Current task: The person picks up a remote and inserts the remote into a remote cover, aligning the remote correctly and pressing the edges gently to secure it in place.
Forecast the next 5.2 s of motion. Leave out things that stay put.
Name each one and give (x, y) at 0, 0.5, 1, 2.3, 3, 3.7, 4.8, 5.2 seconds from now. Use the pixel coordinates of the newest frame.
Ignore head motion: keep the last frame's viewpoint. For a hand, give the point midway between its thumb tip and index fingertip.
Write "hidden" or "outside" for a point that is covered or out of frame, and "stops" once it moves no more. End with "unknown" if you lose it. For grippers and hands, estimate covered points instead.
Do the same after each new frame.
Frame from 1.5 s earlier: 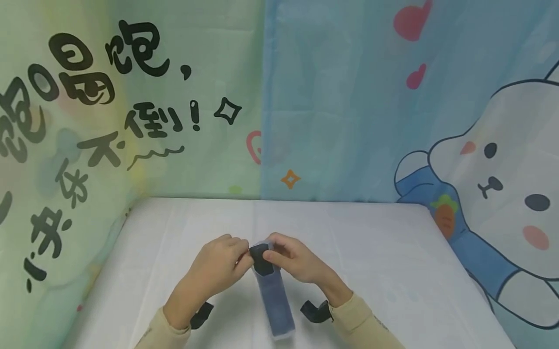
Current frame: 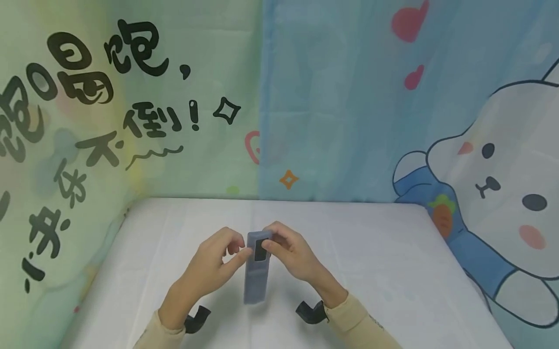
black remote control: (257, 268) (253, 262) (249, 265) (262, 252) (262, 262) (267, 278) (265, 273) (260, 264)
translucent blue remote cover: (257, 268) (253, 263) (249, 266) (262, 253) (262, 263) (267, 279) (265, 274) (260, 265)
left hand: (267, 246) (279, 248) (276, 248) (283, 238) (279, 243) (267, 249) stops

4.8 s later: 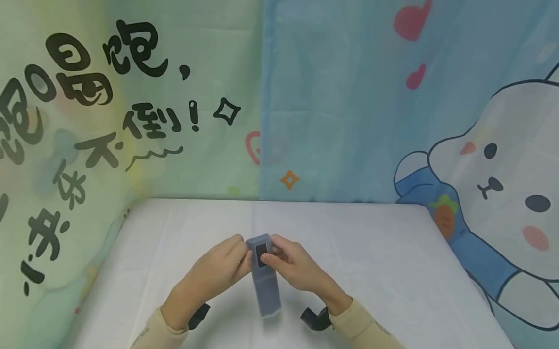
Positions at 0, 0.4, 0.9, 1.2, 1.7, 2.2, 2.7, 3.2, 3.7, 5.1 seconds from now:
black remote control: (265, 275) (260, 266) (259, 260) (254, 259) (256, 258) (254, 252) (250, 248) (251, 248) (257, 250) (256, 237)
translucent blue remote cover: (265, 276) (260, 267) (259, 261) (254, 260) (256, 259) (254, 253) (250, 249) (251, 249) (257, 251) (256, 237)
left hand: (268, 250) (268, 246) (280, 252) (278, 249) (275, 250) (277, 236) (269, 226) (271, 225) (278, 229) (278, 216)
right hand: (280, 247) (279, 242) (278, 228) (280, 227) (281, 224) (280, 218) (283, 227) (288, 273) (290, 282) (288, 253)

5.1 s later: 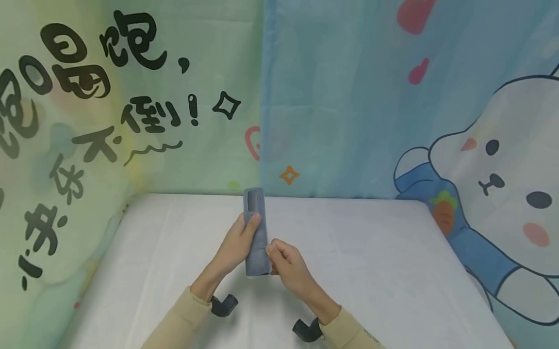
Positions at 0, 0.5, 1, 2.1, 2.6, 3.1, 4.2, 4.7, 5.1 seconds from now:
black remote control: (256, 233) (253, 236) (259, 238) (276, 231) (281, 228) (271, 224) (266, 222) stops
translucent blue remote cover: (256, 233) (253, 236) (259, 238) (276, 231) (281, 228) (271, 224) (266, 222) stops
left hand: (279, 212) (277, 215) (275, 219) (275, 245) (285, 252) stops
right hand: (289, 249) (277, 256) (274, 250) (288, 253) (287, 250) (294, 243) (301, 221) (297, 223) (297, 225)

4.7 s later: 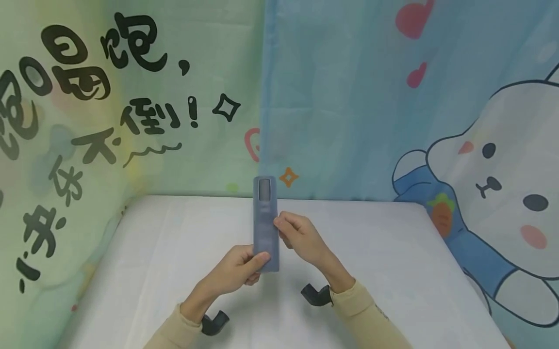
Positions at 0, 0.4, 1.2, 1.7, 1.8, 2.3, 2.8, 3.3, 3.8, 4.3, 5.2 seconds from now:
black remote control: (266, 224) (264, 227) (255, 243) (257, 244) (257, 244) (256, 244) (264, 247) (264, 254) (265, 247) (269, 248) (270, 253)
translucent blue remote cover: (266, 224) (264, 227) (255, 243) (257, 244) (257, 244) (256, 244) (264, 247) (264, 254) (265, 247) (269, 248) (270, 253)
left hand: (287, 257) (286, 257) (284, 252) (285, 252) (284, 253) (280, 261) (290, 259) (288, 271) (295, 254) (278, 240) (274, 234)
right hand: (297, 225) (296, 227) (290, 238) (281, 247) (281, 247) (289, 245) (295, 235) (302, 232) (292, 231) (285, 238) (279, 243)

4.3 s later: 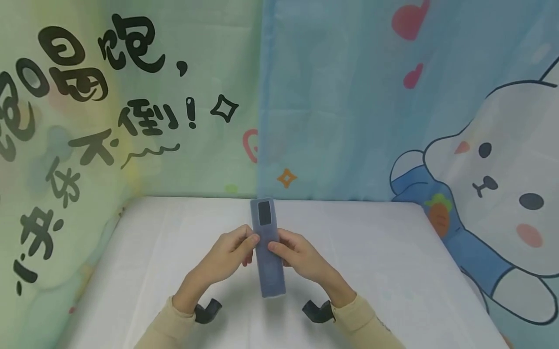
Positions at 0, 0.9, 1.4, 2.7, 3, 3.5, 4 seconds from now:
black remote control: (268, 248) (269, 254) (271, 252) (257, 264) (259, 259) (261, 256) (264, 254)
translucent blue remote cover: (268, 248) (269, 254) (271, 252) (257, 264) (259, 259) (261, 256) (264, 254)
left hand: (277, 240) (272, 234) (277, 231) (264, 229) (272, 234) (274, 247) (278, 248)
right hand: (284, 238) (277, 243) (282, 244) (269, 250) (273, 246) (277, 243) (280, 242)

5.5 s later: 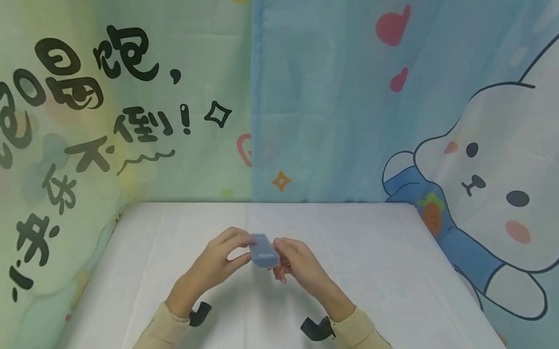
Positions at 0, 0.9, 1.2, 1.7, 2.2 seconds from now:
left hand: (274, 245) (268, 234) (272, 238) (276, 238) (278, 242)

